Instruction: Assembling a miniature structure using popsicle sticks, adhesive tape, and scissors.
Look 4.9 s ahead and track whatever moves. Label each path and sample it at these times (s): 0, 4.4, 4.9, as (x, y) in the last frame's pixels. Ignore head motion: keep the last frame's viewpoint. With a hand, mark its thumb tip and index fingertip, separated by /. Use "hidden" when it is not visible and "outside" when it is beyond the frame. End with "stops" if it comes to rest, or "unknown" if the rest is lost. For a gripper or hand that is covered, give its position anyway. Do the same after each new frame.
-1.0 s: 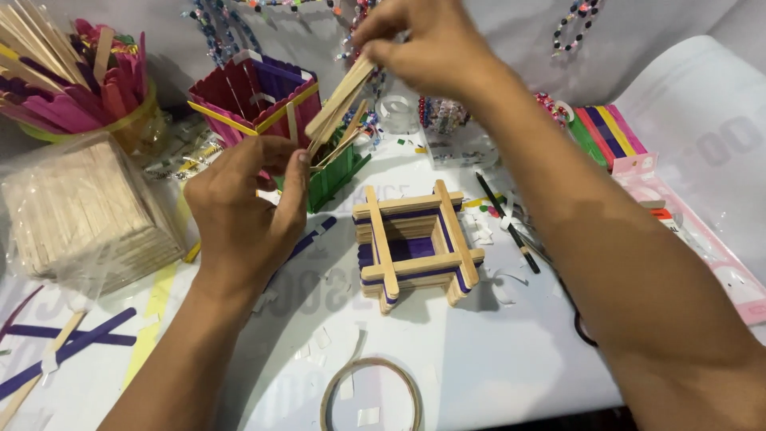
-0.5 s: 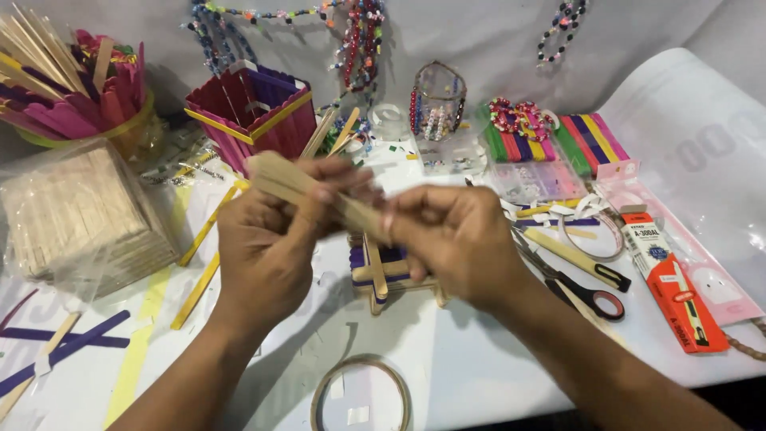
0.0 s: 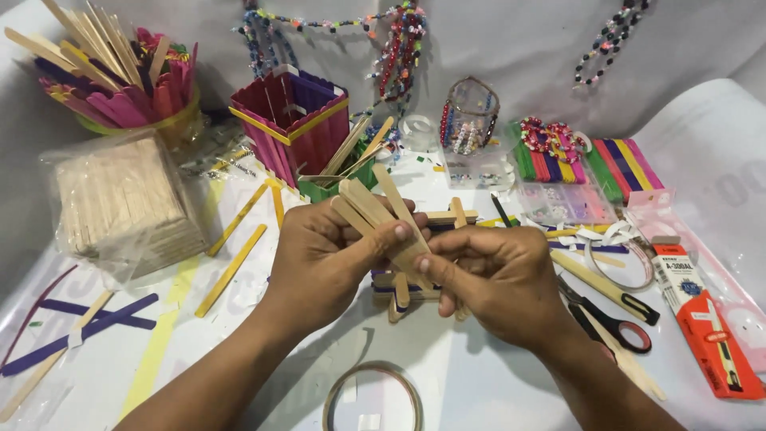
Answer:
bunch of plain popsicle sticks: (383, 224) (316, 188) (336, 191)
left hand: (406, 229)/(415, 225) (323, 192)/(319, 206) (347, 194)/(348, 201)

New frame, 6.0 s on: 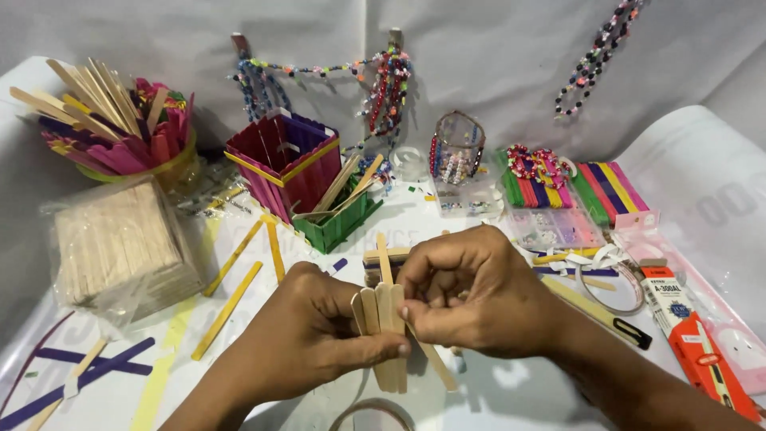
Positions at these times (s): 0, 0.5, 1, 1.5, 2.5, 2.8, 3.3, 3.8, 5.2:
bunch of plain popsicle sticks: (383, 335) (304, 382) (279, 408) stops
roll of white tape: (372, 419) (372, 419) outside outside (508, 387) (521, 406) (520, 387) (552, 377) (491, 371)
plain popsicle stick: (433, 358) (463, 382) (485, 407) stops
plain popsicle stick: hidden hidden hidden hidden (397, 318) (391, 303) (379, 309) (419, 313) (430, 349)
left hand: (403, 347)/(360, 360) (333, 370)/(301, 349) (346, 426)/(325, 388) outside/(415, 429) (444, 354)/(430, 346) (446, 365)/(440, 342) (438, 357)/(434, 346) (428, 338)/(411, 268) (438, 346)/(451, 341)
right hand: (400, 314)/(410, 311) (468, 384)/(493, 388) (486, 378)/(526, 382) (483, 373)/(478, 385) (484, 409)/(429, 308) (477, 366)/(459, 353) (439, 362)/(448, 358) (490, 345)/(514, 359) (449, 341)/(457, 356)

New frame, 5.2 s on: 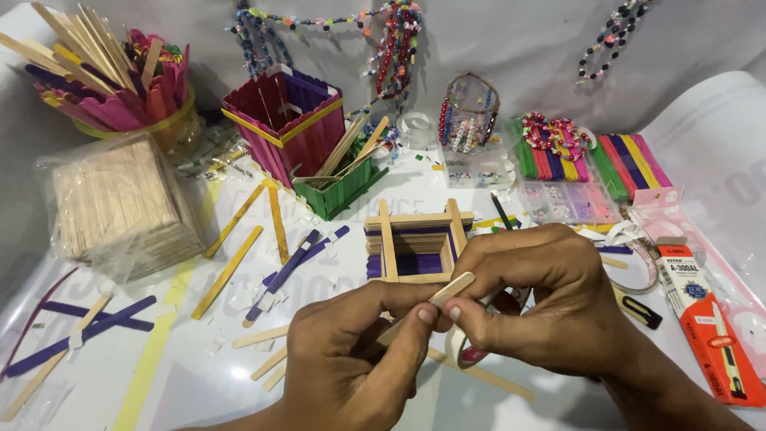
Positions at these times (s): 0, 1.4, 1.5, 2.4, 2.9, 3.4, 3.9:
roll of white tape: (481, 333) (497, 323) (498, 324) outside (392, 354) (400, 356) (408, 347)
black and red scissors: (644, 326) (644, 326) (644, 326) (644, 326) (570, 308) (581, 313) (681, 292)
plain popsicle stick: (421, 311) (433, 340) (434, 339) (348, 411) (371, 342) (376, 324) (381, 314)
left hand: (430, 309)/(444, 305) (452, 353)/(456, 330) (456, 350)/(455, 334) (399, 407)/(398, 409) (375, 347)/(380, 359) (386, 329)/(394, 335) (372, 329)/(384, 338)
right hand: (443, 304)/(450, 320) (446, 334)/(459, 330) (443, 333)/(460, 333) (492, 276)/(460, 193) (581, 329)/(596, 325) (605, 361)/(621, 352) (733, 365)/(652, 321)

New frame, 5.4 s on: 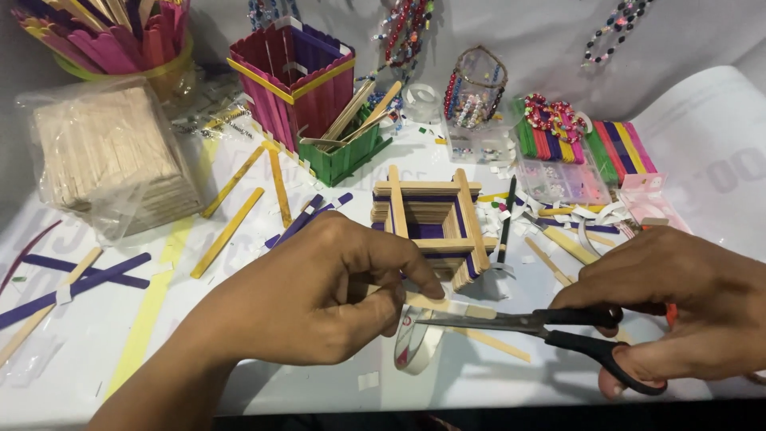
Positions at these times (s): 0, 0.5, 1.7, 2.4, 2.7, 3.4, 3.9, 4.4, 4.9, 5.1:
roll of white tape: (418, 339) (419, 342) (473, 336) (473, 336) (473, 336) (504, 327) (473, 324) (486, 222) (488, 219) (494, 227)
black and red scissors: (541, 324) (532, 321) (599, 329) (615, 293) (625, 293) stops
plain popsicle stick: (433, 304) (436, 300) (441, 276) (446, 387) (457, 368) (500, 290) (488, 272) (421, 193) (402, 207) (435, 238)
left hand: (384, 293)/(435, 305) (392, 295)/(442, 298) (408, 278)/(427, 292) (404, 381)/(424, 379) (460, 363)/(465, 371) (479, 294)/(474, 319) (469, 290)/(468, 309) (420, 224)/(443, 220) (419, 223)/(417, 210) (445, 252)/(446, 240)
right hand: (591, 389)/(555, 335) (581, 390)/(543, 331) (640, 397)/(592, 338) (645, 340)/(621, 282) (636, 313)/(632, 282) (532, 324)/(550, 325) (514, 317)/(514, 279) (519, 217)/(492, 193) (490, 252)/(499, 177) (508, 242)/(516, 190)

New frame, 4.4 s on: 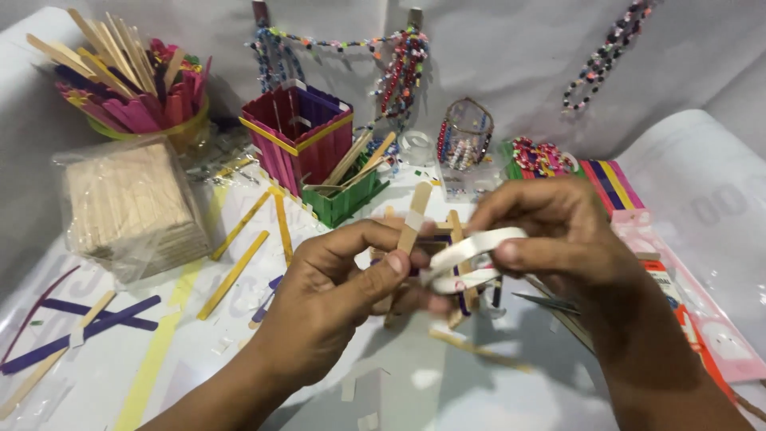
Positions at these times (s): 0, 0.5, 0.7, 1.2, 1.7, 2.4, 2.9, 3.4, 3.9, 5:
roll of white tape: (474, 260) (478, 257) (483, 264) (573, 203) (480, 273) (474, 277) (468, 279) (471, 281) (487, 299) (492, 301)
plain popsicle stick: (407, 237) (391, 249) (423, 277) (516, 207) (427, 313) (411, 267) (411, 263) (420, 261) (432, 278) (427, 295)
left hand: (406, 266)/(428, 261) (406, 264)/(405, 252) (430, 291)/(431, 280) (312, 261)/(358, 205) (460, 320)/(444, 290) (422, 276)/(427, 252) (418, 273)/(422, 250) (420, 272)/(428, 257) (435, 287)/(444, 263) (441, 296)/(446, 279)
right hand: (498, 257)/(474, 234) (477, 289)/(481, 219) (491, 280)/(497, 231) (591, 197)/(607, 164) (465, 297)/(471, 256) (458, 280)/(465, 251) (449, 287)/(459, 259) (450, 286)/(457, 260) (447, 278)/(452, 278) (446, 287)/(453, 292)

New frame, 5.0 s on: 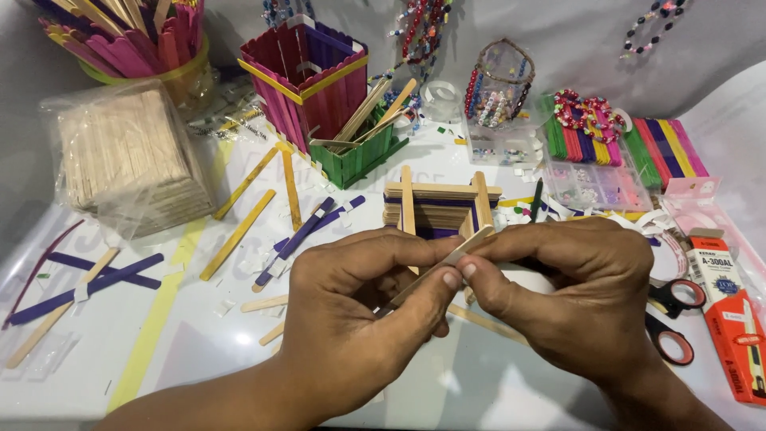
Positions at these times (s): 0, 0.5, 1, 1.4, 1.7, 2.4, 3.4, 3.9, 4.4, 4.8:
roll of white tape: (515, 279) (519, 281) (517, 282) (515, 290) (518, 288) hidden (448, 392) (490, 286) (468, 279) (456, 299)
plain popsicle stick: (437, 271) (450, 259) (453, 261) (455, 273) (462, 277) (467, 283) (459, 339) (473, 211) (435, 216) (413, 237)
left hand: (453, 273)/(461, 253) (450, 267)/(460, 257) (445, 266)/(462, 260) (446, 272)/(458, 234) (457, 297)/(458, 274) (451, 300)/(458, 281) (453, 362)/(471, 316) (439, 334)/(410, 193) (475, 324)/(439, 313) (481, 301)/(483, 242)
right hand: (461, 262)/(469, 269) (458, 265)/(468, 273) (455, 268)/(468, 276) (458, 281)/(470, 287) (464, 289)/(470, 291) (480, 296)/(470, 290) (484, 332)/(496, 336) (578, 237)/(564, 255) (531, 233)/(525, 249) (508, 245)/(500, 249)

